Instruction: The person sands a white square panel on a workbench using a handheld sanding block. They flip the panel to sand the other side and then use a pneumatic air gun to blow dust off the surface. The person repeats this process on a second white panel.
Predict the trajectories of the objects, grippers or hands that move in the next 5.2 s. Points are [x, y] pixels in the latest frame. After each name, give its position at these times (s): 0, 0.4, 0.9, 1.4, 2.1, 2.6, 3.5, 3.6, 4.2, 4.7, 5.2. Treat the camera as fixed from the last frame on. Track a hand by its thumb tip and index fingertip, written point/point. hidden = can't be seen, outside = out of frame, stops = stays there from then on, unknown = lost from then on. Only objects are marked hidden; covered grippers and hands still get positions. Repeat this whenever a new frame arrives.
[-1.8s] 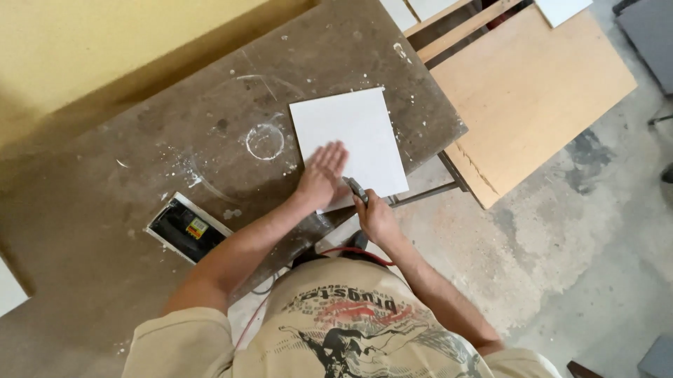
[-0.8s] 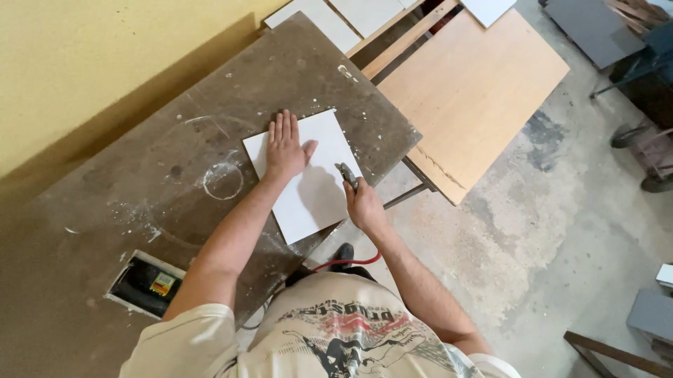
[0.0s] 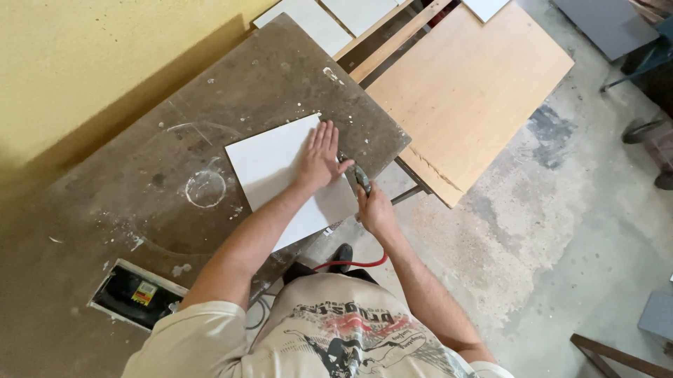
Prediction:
grey air gun with red hose: [362, 178] [369, 210] [323, 209] [318, 226] [351, 169] [287, 160] [373, 221] [359, 229] [342, 213] [260, 207] [180, 211]
left hand: [355, 162]/[335, 131] [369, 237]/[358, 203] [276, 161]/[244, 139] [311, 240]/[279, 213] [335, 143]/[315, 115] [265, 156]/[246, 138] [365, 229]/[352, 195] [352, 234]/[331, 199] [344, 155]/[322, 126] [290, 258]/[287, 261] [207, 233]/[222, 248]
right hand: [356, 187]/[362, 195] [361, 217]/[369, 219] [322, 220]/[333, 217] [316, 238]/[326, 232] [346, 177]/[356, 188] [285, 170]/[296, 178] [365, 232]/[375, 239] [352, 238]/[363, 240] [338, 222]/[346, 224] [261, 215]/[261, 221] [359, 209]/[355, 213]

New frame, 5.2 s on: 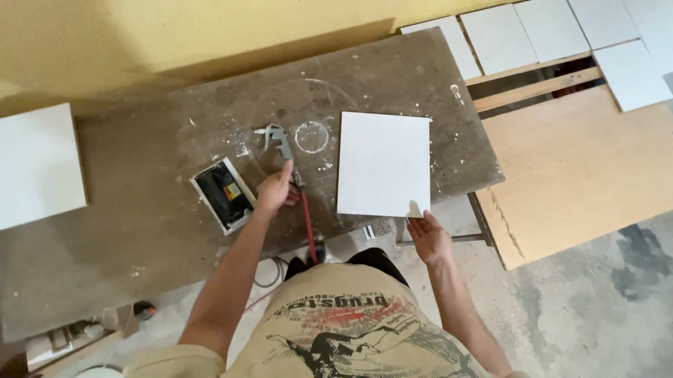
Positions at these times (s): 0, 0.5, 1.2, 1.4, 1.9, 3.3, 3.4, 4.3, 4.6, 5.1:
white square panel: [384, 165] [380, 164] outside outside outside [29, 288] [27, 290] hidden hidden hidden
left hand: [296, 168]/[296, 189] [290, 284]/[291, 293] outside outside outside outside [16, 313]/outside outside outside/[443, 377] [620, 315]/[610, 313]
right hand: [425, 212]/[416, 217] [436, 184]/[434, 171] outside outside outside [87, 276]/[109, 256] [98, 295]/[119, 280] outside outside [638, 344]/[626, 343]

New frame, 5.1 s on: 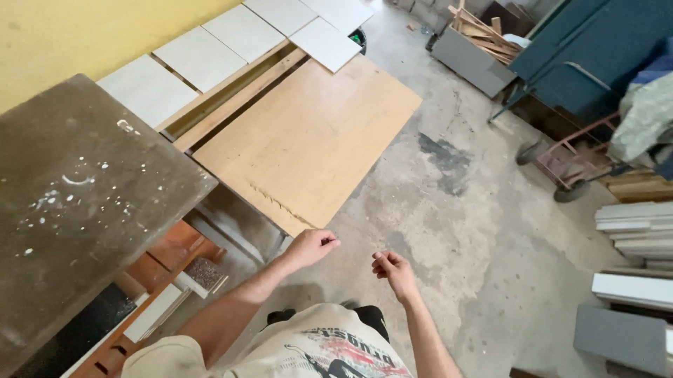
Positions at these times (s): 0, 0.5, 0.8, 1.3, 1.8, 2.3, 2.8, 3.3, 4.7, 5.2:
white square panel: [325, 44] [325, 44] [325, 44] [325, 44] [323, 43] [340, 63] [357, 195] [292, 322] [82, 219] [20, 235]
black sanding block: hidden hidden hidden hidden hidden hidden hidden hidden outside [26, 255]
left hand: [338, 244]/[337, 246] [380, 141]/[376, 148] [378, 109]/[377, 116] [349, 78]/[346, 84] [332, 61]/[324, 75] [359, 63]/[355, 77] [392, 236]/[379, 235] [335, 276]/[301, 294] outside [50, 266]/[46, 260]
right hand: [378, 254]/[375, 258] [397, 108]/[395, 114] [383, 61]/[381, 66] [363, 40]/[363, 41] [358, 38]/[356, 43] [380, 60]/[372, 56] [376, 152]/[364, 155] [312, 272]/[307, 274] [125, 195]/[135, 191] [43, 298]/[49, 243]

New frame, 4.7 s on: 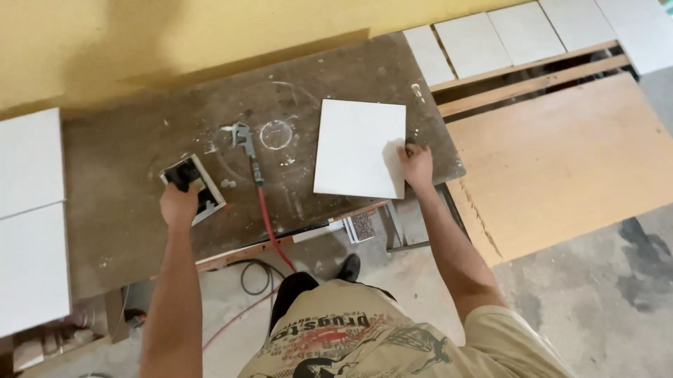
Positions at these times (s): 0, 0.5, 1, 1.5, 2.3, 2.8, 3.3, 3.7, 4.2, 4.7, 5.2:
black sanding block: [192, 186] [351, 165] [381, 175] [384, 137] [352, 113] [349, 112] [358, 128] [372, 118] [388, 139] [390, 166] [387, 170]
left hand: [195, 182]/[182, 188] [362, 182]/[352, 173] [347, 139]/[341, 122] [339, 134]/[337, 118] [334, 135]/[330, 116] [336, 136]/[329, 115] [335, 138]/[330, 117] [340, 138]/[330, 116] [357, 146]/[330, 115] [356, 149]/[329, 116] [348, 136]/[329, 115]
right hand: [402, 148]/[407, 148] [348, 201]/[371, 166] [384, 181]/[401, 166] [384, 137]/[396, 121] [354, 120]/[367, 105] [349, 118]/[361, 104] [359, 132]/[373, 117] [374, 125]/[387, 110] [388, 142]/[402, 127] [391, 164]/[406, 150] [393, 175]/[401, 156]

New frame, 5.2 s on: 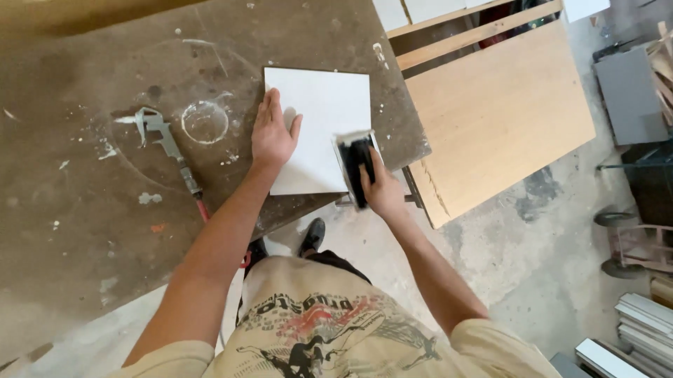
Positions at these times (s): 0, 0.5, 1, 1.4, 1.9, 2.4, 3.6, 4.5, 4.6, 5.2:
white square panel: [318, 132] [322, 131] [321, 133] [321, 136] [319, 136] [320, 138] [317, 153] [315, 143] stops
black sanding block: [357, 168] [358, 183] [330, 175] [317, 148] [334, 169] [365, 179] [413, 142] [408, 136] [400, 144] [329, 145]
left hand: [303, 120]/[276, 96] [288, 115]/[279, 95] [288, 113]/[281, 94] [285, 115]/[280, 94] [285, 117]/[280, 95] [284, 115]/[280, 94] [277, 184]/[268, 185] [299, 141]/[286, 113] [295, 139]/[282, 112] [290, 135]/[281, 111]
right hand: [361, 169]/[369, 146] [354, 192]/[345, 174] [332, 176]/[326, 158] [321, 145]/[327, 121] [335, 163]/[344, 142] [364, 171]/[378, 154] [352, 108]/[364, 86] [408, 129]/[422, 119] [400, 141]/[412, 130] [329, 144]/[345, 132]

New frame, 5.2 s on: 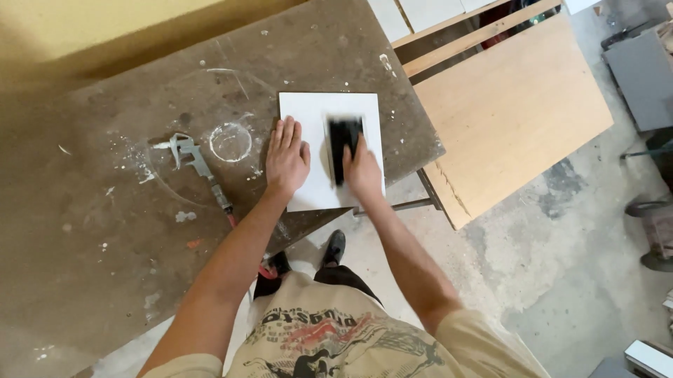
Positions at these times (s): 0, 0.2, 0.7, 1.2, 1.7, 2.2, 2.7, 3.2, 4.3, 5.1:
black sanding block: [346, 150] [345, 167] [342, 133] [352, 117] [366, 130] [373, 171] [375, 192] [348, 152] [366, 162] [322, 201]
left hand: [308, 144]/[298, 123] [307, 144]/[300, 123] [305, 143]/[301, 124] [305, 145]/[300, 126] [304, 146]/[300, 125] [304, 145]/[300, 124] [304, 144]/[300, 124] [306, 144]/[302, 124] [301, 142]/[299, 122] [295, 132]/[296, 121]
right hand: [346, 150]/[359, 137] [341, 164]/[355, 151] [341, 137]/[357, 126] [349, 118]/[365, 108] [367, 134]/[381, 123] [372, 167]/[385, 158] [372, 183]/[384, 171] [347, 154]/[362, 145] [368, 158]/[381, 145] [328, 208]/[321, 189]

